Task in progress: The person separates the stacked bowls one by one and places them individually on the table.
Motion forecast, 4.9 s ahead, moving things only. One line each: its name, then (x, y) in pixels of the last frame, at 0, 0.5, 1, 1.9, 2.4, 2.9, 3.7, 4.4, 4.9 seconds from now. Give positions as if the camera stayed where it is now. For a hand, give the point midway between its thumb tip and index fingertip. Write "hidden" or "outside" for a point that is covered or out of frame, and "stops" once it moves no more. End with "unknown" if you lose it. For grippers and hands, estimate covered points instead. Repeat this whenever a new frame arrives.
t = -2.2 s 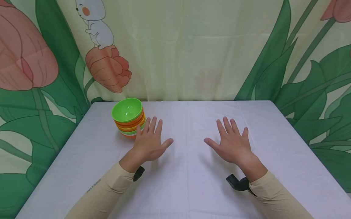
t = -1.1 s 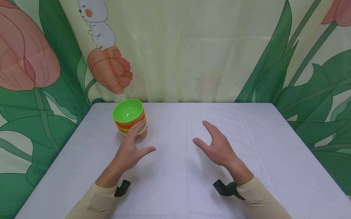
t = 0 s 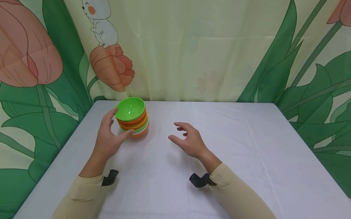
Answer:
left hand: (126, 119) (123, 113) (123, 110) (125, 110) stops
right hand: (173, 130) (162, 124) (156, 117) (141, 109) (139, 109) (138, 111) (138, 111) (139, 109) (141, 105)

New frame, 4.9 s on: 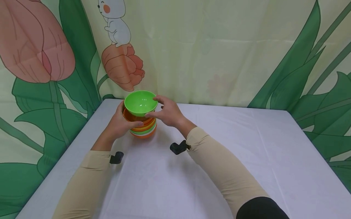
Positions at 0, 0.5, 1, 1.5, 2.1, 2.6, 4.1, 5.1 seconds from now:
green plastic bowl: (141, 103) (147, 99) (157, 97) (171, 97) (180, 102) (183, 108) (185, 113) (185, 113)
right hand: (151, 106) (157, 102) (167, 100) (180, 101) (188, 106) (190, 111) (192, 117) (193, 114)

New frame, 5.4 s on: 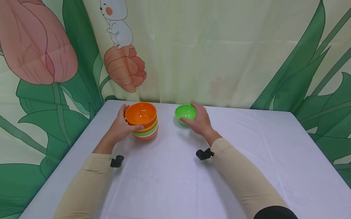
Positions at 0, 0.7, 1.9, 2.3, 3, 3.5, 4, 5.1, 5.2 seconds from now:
orange plastic bowl: (141, 114) (141, 114) (140, 114) (140, 114) (141, 114) (142, 112) (144, 108) (188, 103) (191, 103)
left hand: (135, 114) (140, 116) stops
right hand: (188, 111) (153, 112) (143, 114) (145, 112) (146, 114) (148, 112) (151, 108) (194, 103) (198, 104)

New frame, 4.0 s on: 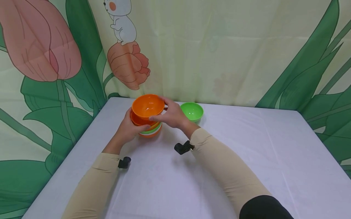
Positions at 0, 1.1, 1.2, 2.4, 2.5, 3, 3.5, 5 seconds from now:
orange plastic bowl: (148, 106) (192, 101) (196, 101) (220, 112) (220, 112) (218, 113) (218, 114) hidden
right hand: (155, 106) (199, 102) (203, 102) (227, 112) stops

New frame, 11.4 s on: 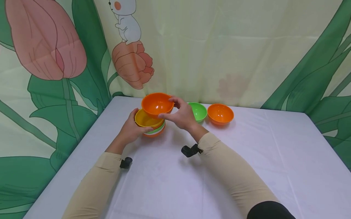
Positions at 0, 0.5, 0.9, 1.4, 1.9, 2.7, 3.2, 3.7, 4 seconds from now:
orange plastic bowl: (158, 105) (169, 105) (177, 110) (186, 116) (193, 122) (193, 127) stops
right hand: (166, 107) (177, 107) (185, 113) (195, 120) (201, 125) (202, 131) stops

